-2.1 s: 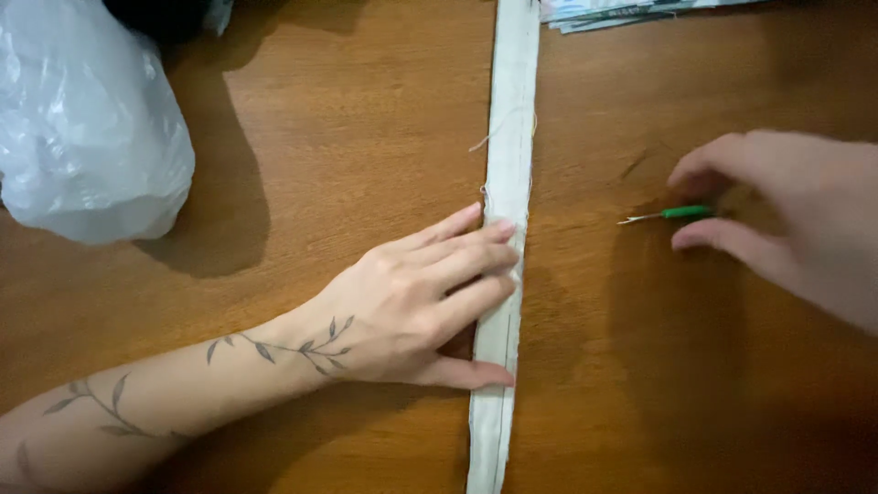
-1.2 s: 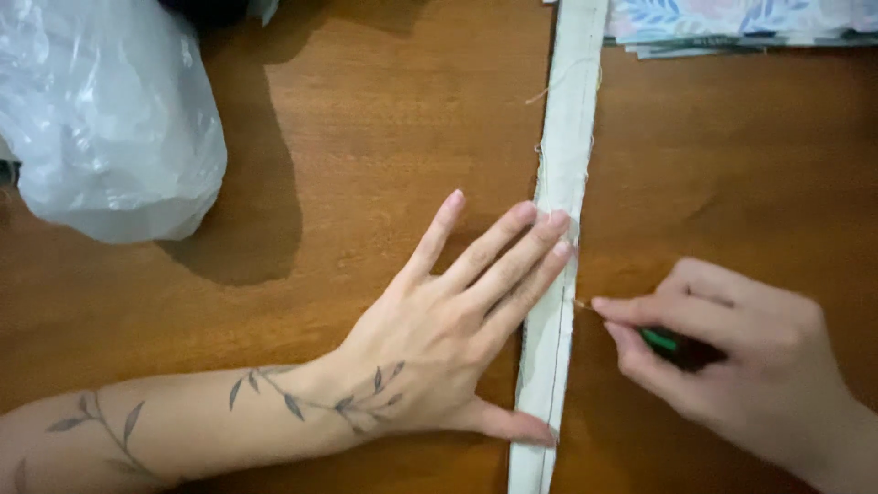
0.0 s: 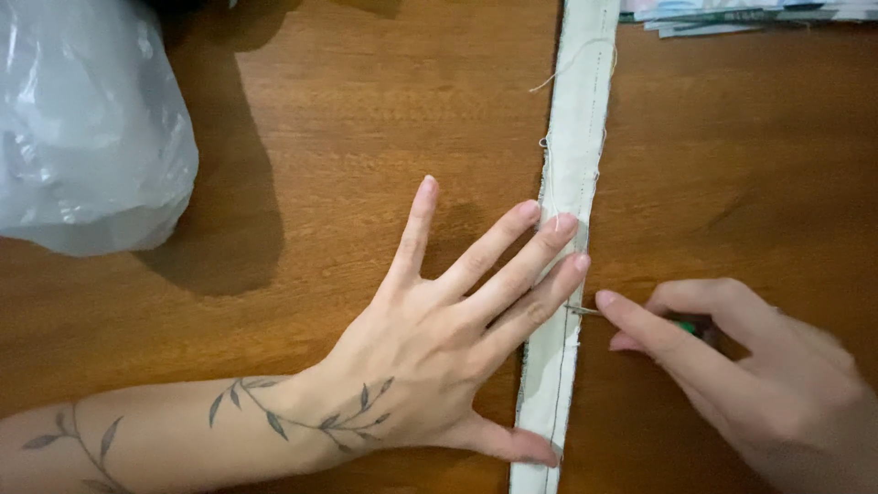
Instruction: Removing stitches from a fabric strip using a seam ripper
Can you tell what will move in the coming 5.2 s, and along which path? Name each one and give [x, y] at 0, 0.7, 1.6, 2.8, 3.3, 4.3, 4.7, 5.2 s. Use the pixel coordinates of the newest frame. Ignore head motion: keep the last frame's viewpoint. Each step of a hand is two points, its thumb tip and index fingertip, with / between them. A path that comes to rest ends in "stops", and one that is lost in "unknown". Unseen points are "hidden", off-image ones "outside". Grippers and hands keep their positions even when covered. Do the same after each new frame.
green-handled seam ripper: [672, 325] [649, 348] [648, 350] [644, 368] [639, 419] [643, 384] [643, 382] [644, 407]
right hand: [664, 344]/[613, 298] [611, 330]/[603, 312] [610, 340]/[600, 319] [607, 350]/[600, 344] [598, 414]/[586, 403] [606, 365]/[600, 358] [603, 365]/[603, 356] [598, 396]/[598, 381]

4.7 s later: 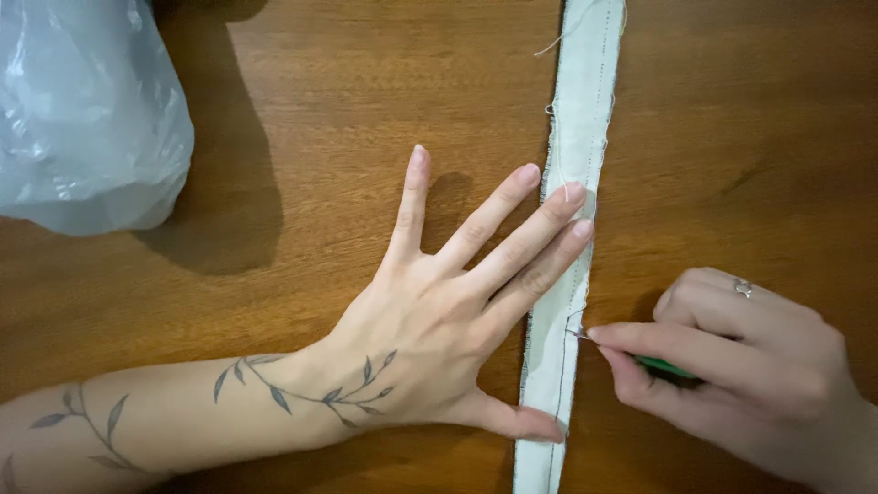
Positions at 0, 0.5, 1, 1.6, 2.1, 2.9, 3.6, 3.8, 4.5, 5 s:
green-handled seam ripper: [645, 360] [645, 385] [642, 372] [646, 380] [694, 329] [703, 316] [641, 412] [632, 415] [624, 419] [634, 412]
long white fabric strip: [567, 244] [562, 247] [565, 247] [564, 251] [548, 249] [546, 292] [545, 285] stops
left hand: [567, 444]/[589, 223] [566, 448]/[586, 224] [567, 446]/[587, 222] [566, 444]/[589, 225] [563, 419]/[572, 194] [563, 443]/[585, 228] [548, 443]/[479, 427] [546, 430]/[470, 425] [554, 451]/[480, 431] [554, 460]/[516, 411]
right hand: [604, 343]/[604, 334] [598, 375]/[598, 359] [603, 361]/[605, 347] [604, 370]/[594, 358] [657, 327]/[653, 313] [663, 349]/[675, 284] [615, 401]/[600, 394] [610, 410]/[598, 400] [602, 422]/[589, 412] [607, 418]/[589, 403]

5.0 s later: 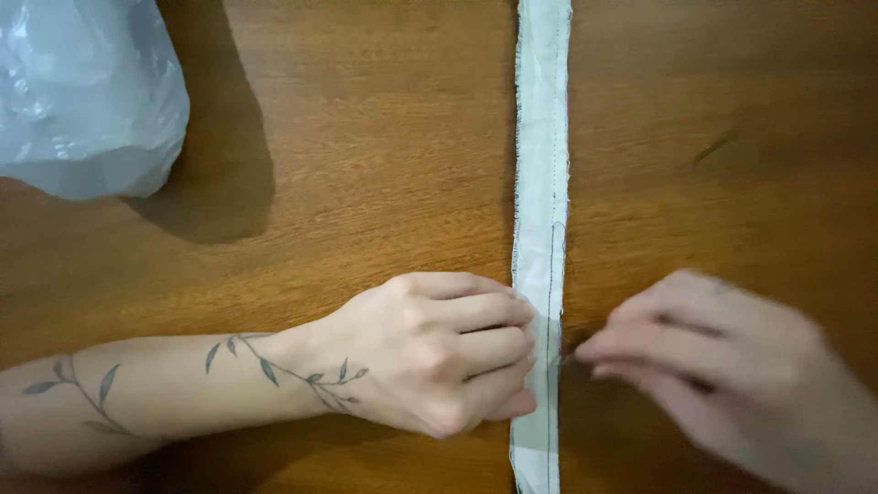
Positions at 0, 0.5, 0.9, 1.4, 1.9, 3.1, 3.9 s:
green-handled seam ripper: [624, 361] [669, 300] stops
long white fabric strip: [539, 233] [547, 239] [547, 247] [545, 256] [543, 256] [551, 255] [548, 264]
left hand: [547, 398]/[511, 357] [554, 421]/[522, 363] [551, 436]/[513, 381] [559, 379]/[544, 274] [556, 381]/[542, 254] [556, 382]/[542, 253] [547, 349]/[546, 231]
right hand: [598, 368]/[582, 353] [590, 295]/[615, 247] [584, 255]/[600, 258] [625, 192]/[623, 201] [608, 208]/[608, 171] outside [854, 184]/outside

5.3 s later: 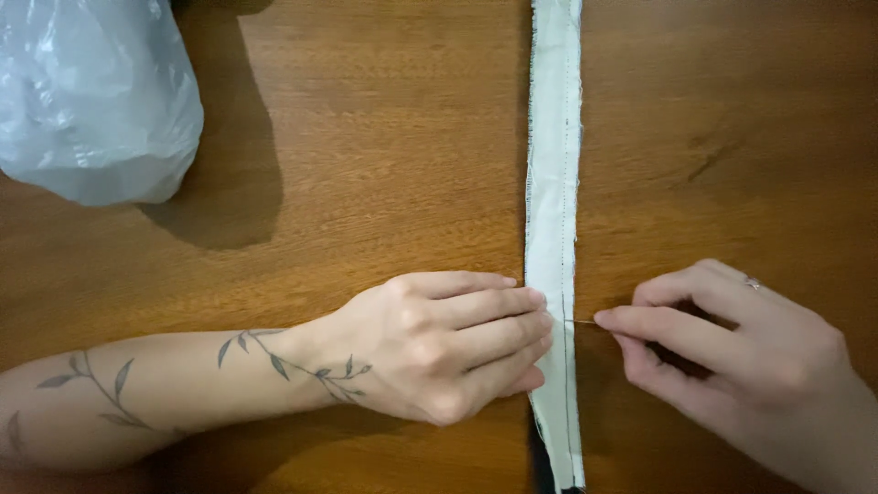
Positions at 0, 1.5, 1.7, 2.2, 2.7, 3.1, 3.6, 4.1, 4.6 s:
green-handled seam ripper: [645, 343] [642, 340] [645, 360] [641, 354] [646, 351] [649, 352] [648, 350] [656, 367] [652, 370]
long white fabric strip: [551, 233] [553, 241] [554, 243] [555, 245] [554, 247] stops
right hand: [622, 325]/[611, 320] [637, 367]/[611, 335] [615, 354]/[610, 342] [614, 347]/[607, 337] [615, 340]/[610, 335] [619, 342]/[610, 335] [615, 340]/[609, 331] [612, 362]/[616, 353] [608, 361]/[614, 357]

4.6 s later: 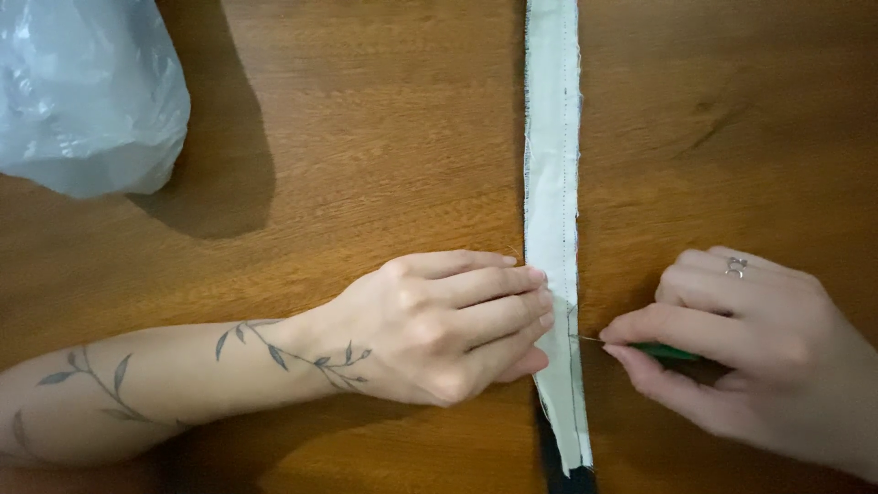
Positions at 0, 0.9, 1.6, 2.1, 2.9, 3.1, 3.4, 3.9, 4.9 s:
green-handled seam ripper: [653, 350] [631, 416] [656, 366] [640, 362] [614, 367] [610, 364] [616, 359] [650, 328] [650, 429]
left hand: [553, 365]/[534, 322] [551, 364]/[529, 328] [562, 377]/[543, 313] [561, 377]/[540, 315] [563, 383]/[538, 320] [565, 384]/[542, 317] [566, 386]/[546, 320] [571, 453]/[519, 326] [576, 438]/[545, 296]
right hand: [608, 343]/[614, 339] [610, 410]/[601, 408] [615, 360]/[614, 352] [607, 361]/[606, 350] [624, 358]/[601, 362] [620, 356]/[605, 353] [622, 349]/[609, 358] [639, 335]/[627, 315] [618, 429]/[617, 418]

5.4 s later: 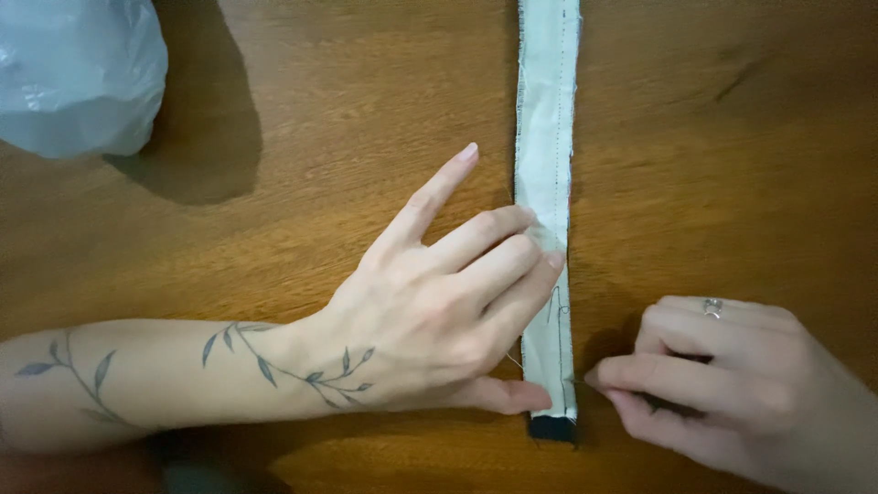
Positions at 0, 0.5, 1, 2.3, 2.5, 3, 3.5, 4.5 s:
green-handled seam ripper: [642, 397] [639, 394] [638, 396] hidden hidden [665, 254] stops
long white fabric strip: [543, 206] [543, 204] [542, 205] [547, 198] [548, 197] [546, 201] [548, 200] [563, 166]
left hand: [568, 400]/[539, 259] [568, 396]/[537, 256] [565, 395]/[540, 257] [551, 411]/[605, 207] [541, 416]/[604, 207] [551, 403]/[604, 205] [546, 408]/[606, 208] [574, 432]/[611, 220]
right hand: [608, 384]/[609, 377] [607, 386]/[607, 375] [603, 382]/[600, 372] [567, 311]/[561, 309] [603, 284]/[553, 281] [619, 212]/[616, 223] [725, 95]/[692, 142] [804, 78]/[809, 94]

